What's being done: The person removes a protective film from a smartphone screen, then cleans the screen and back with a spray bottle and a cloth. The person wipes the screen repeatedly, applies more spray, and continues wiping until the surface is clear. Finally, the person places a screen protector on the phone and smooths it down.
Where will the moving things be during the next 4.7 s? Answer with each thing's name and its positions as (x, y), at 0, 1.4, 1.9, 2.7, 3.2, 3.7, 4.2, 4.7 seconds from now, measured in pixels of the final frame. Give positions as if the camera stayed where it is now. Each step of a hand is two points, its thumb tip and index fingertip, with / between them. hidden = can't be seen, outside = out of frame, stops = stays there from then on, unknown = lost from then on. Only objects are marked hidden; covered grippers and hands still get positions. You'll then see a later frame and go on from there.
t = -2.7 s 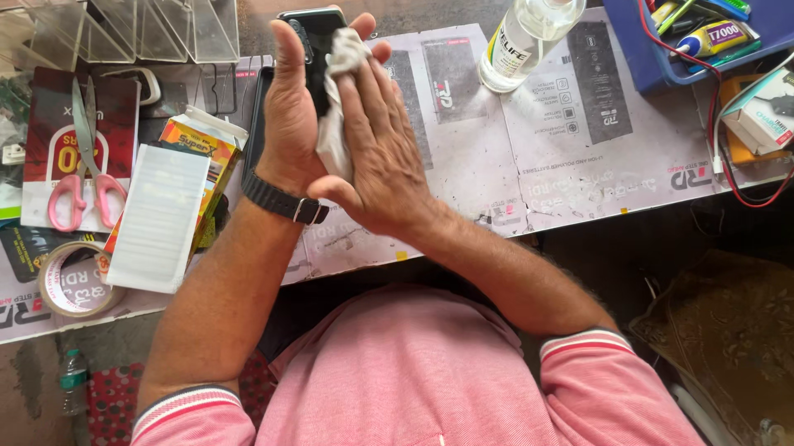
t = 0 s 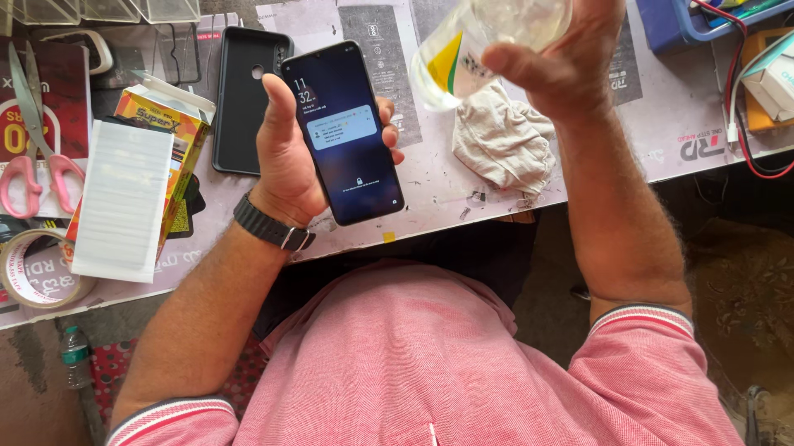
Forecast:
black smartphone: (342, 133) (336, 135) (332, 140) (332, 141) (331, 144) (351, 129) (350, 130) (325, 145)
white cleaning cloth: (502, 142) (502, 142) (502, 142) (502, 142) (502, 142) (502, 142) (487, 125) (331, 110)
clear spray bottle: (484, 47) (431, 157) (434, 154) (481, 63) (485, 63) outside outside outside
left hand: (253, 80)/(365, 88) (267, 43)/(364, 73) (260, 42)/(356, 66) (264, 43)/(361, 74) (269, 42)/(363, 82) (375, 65)/(345, 87) (360, 193)/(302, 141) (349, 200)/(277, 141)
right hand: (490, 62)/outside (415, 186)/(385, 95) (410, 176)/(385, 100) (443, 90)/(458, 0) (444, 92)/outside outside (487, 98)/(488, 75) (347, 183)/(337, 106)

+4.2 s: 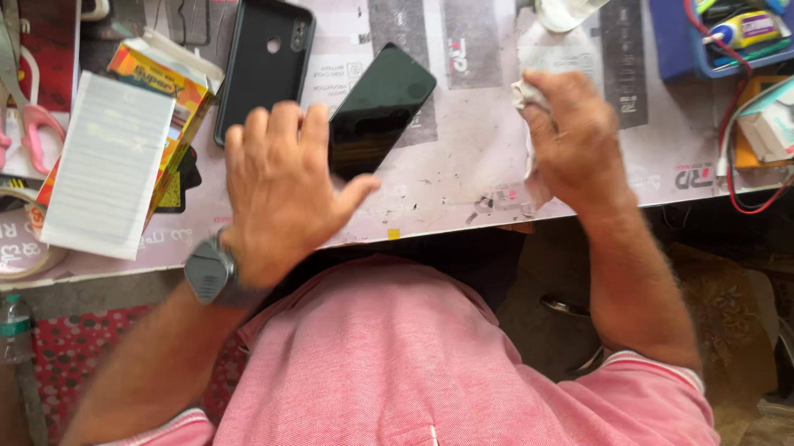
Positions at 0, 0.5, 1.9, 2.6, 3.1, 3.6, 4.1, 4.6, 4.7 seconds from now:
black smartphone: (377, 114) (348, 127) (376, 103) (373, 90) (372, 79) (361, 123) (360, 124) (378, 91) (361, 128)
white cleaning cloth: (531, 130) (348, 91) (293, 134) (293, 115) (300, 105) (333, 60) (341, 54) (320, 107) (346, 67)
left hand: (378, 183)/(323, 119) (363, 188)/(298, 116) (366, 194)/(283, 119) (361, 192)/(280, 120) (363, 189)/(280, 115) (369, 194)/(292, 125) (370, 196)/(297, 131) (370, 195)/(300, 128) (370, 199)/(303, 135)
right hand: (523, 101)/(527, 77) (361, 169)/(359, 85) (344, 171)/(327, 151) (339, 157)/(331, 146) (341, 138)/(347, 130) (374, 84)/(380, 74) (379, 72)/(388, 66) (351, 131)/(355, 115) (378, 76)/(386, 71)

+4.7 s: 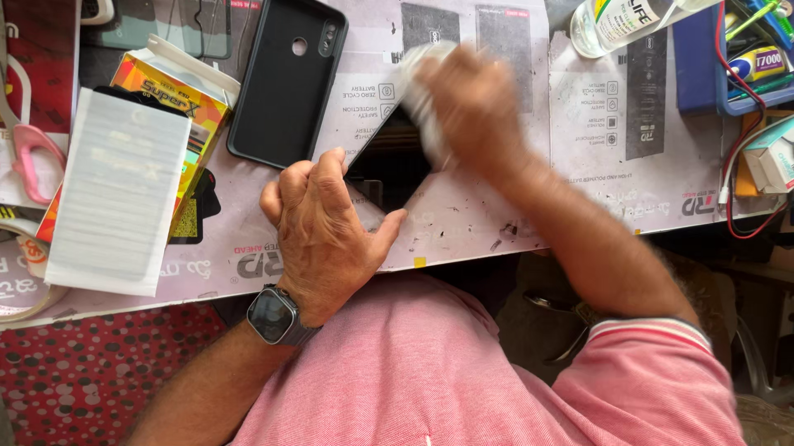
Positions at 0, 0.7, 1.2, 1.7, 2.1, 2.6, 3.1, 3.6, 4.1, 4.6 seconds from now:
black smartphone: (402, 141) (422, 112) (408, 141) (424, 115) (418, 107) (420, 105) (401, 138) (402, 133) (415, 115) (410, 127)
white cleaning cloth: (419, 89) (395, 143) (441, 93) (365, 148) (366, 146) (389, 130) (420, 102) (434, 109) (398, 147) (452, 116)
right hand: (415, 79)/(422, 73) (392, 144)/(407, 140) (422, 82)/(426, 77) (368, 194)/(352, 182) (373, 178)/(363, 163) (383, 143)/(387, 135) (403, 87)/(413, 73) (414, 97)/(422, 85) (402, 142)/(394, 138) (438, 115)/(441, 116)

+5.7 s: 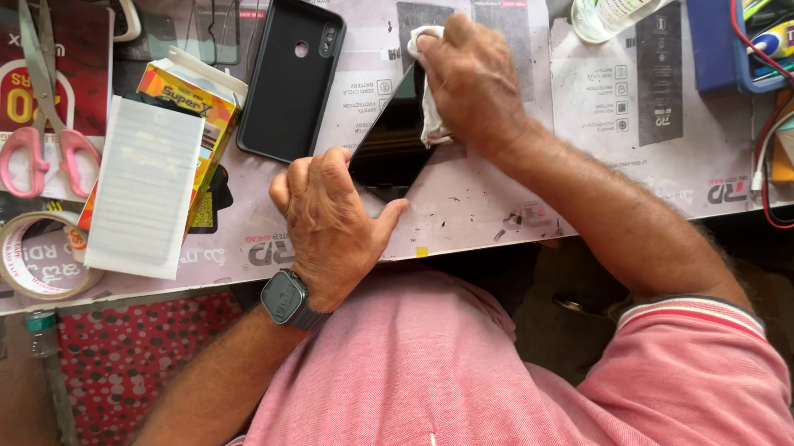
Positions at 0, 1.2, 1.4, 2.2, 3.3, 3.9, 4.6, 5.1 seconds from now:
black smartphone: (402, 131) (410, 108) (405, 109) (407, 110) (384, 142) (387, 137) (387, 146) (398, 136)
white cleaning cloth: (429, 87) (362, 173) (363, 174) (357, 172) (383, 125) (413, 107) (404, 121) (429, 113)
left hand: (404, 205)/(347, 148) (394, 203)/(333, 138) (394, 200)/(330, 139) (396, 207)/(326, 140) (398, 208)/(335, 154) (397, 211)/(336, 159) (396, 213)/(337, 163) (398, 212)/(340, 165)
right hand: (414, 79)/(407, 59) (382, 194)/(370, 187) (377, 191)/(367, 182) (368, 192)/(359, 180) (387, 119)/(401, 97) (412, 84)/(400, 77) (390, 115)/(384, 111) (429, 105)/(425, 101)

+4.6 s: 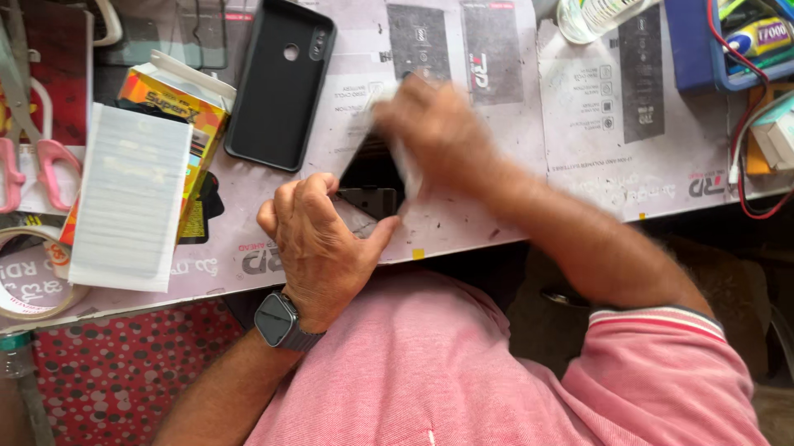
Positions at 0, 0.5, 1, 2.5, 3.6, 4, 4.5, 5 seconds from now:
black smartphone: (382, 156) (392, 147) (391, 148) (375, 164) (385, 154) (389, 144) (386, 184) (381, 191)
white cleaning cloth: (397, 130) (422, 122) (430, 130) (389, 150) (402, 129) (419, 134) (411, 110) (361, 122)
right hand: (383, 125)/(377, 121) (422, 115)/(418, 111) (407, 131)/(416, 130) (397, 91)/(399, 88) (401, 144)/(391, 144) (415, 145)/(418, 151) (458, 131)/(472, 120) (372, 135)/(346, 112)

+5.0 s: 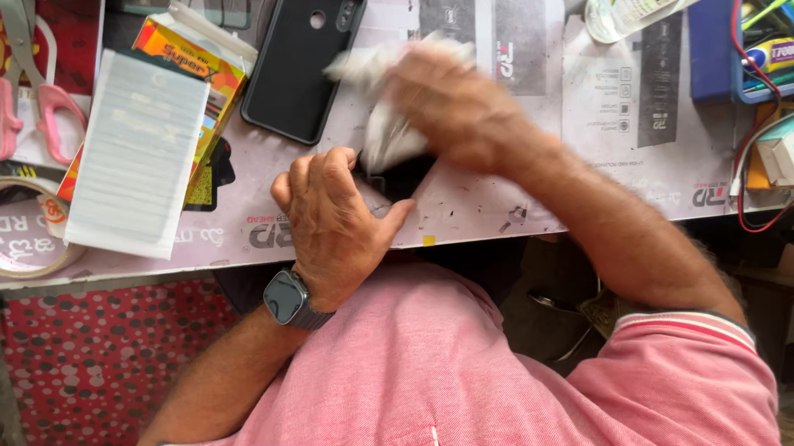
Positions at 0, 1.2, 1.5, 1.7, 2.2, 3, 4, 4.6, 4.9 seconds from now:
black smartphone: (404, 171) (427, 97) (423, 96) (415, 108) (420, 103) (428, 91) (434, 87) (426, 101) (420, 104)
white cleaning cloth: (387, 99) (399, 149) (400, 145) (408, 165) (397, 148) (393, 150) (394, 148) (398, 153) (404, 169)
left hand: (409, 203)/(353, 149) (397, 188)/(351, 139) (403, 190)/(349, 137) (395, 187)/(346, 137) (387, 182)/(347, 135) (427, 205)/(340, 132) (428, 207)/(347, 136) (405, 188)/(342, 123) (399, 193)/(345, 122)
right hand: (398, 114)/(371, 88) (409, 231)/(377, 185) (404, 222)/(374, 183) (437, 221)/(403, 187) (405, 226)/(366, 192) (397, 236)/(358, 165) (400, 234)/(372, 144) (411, 236)/(376, 195) (439, 226)/(405, 199)

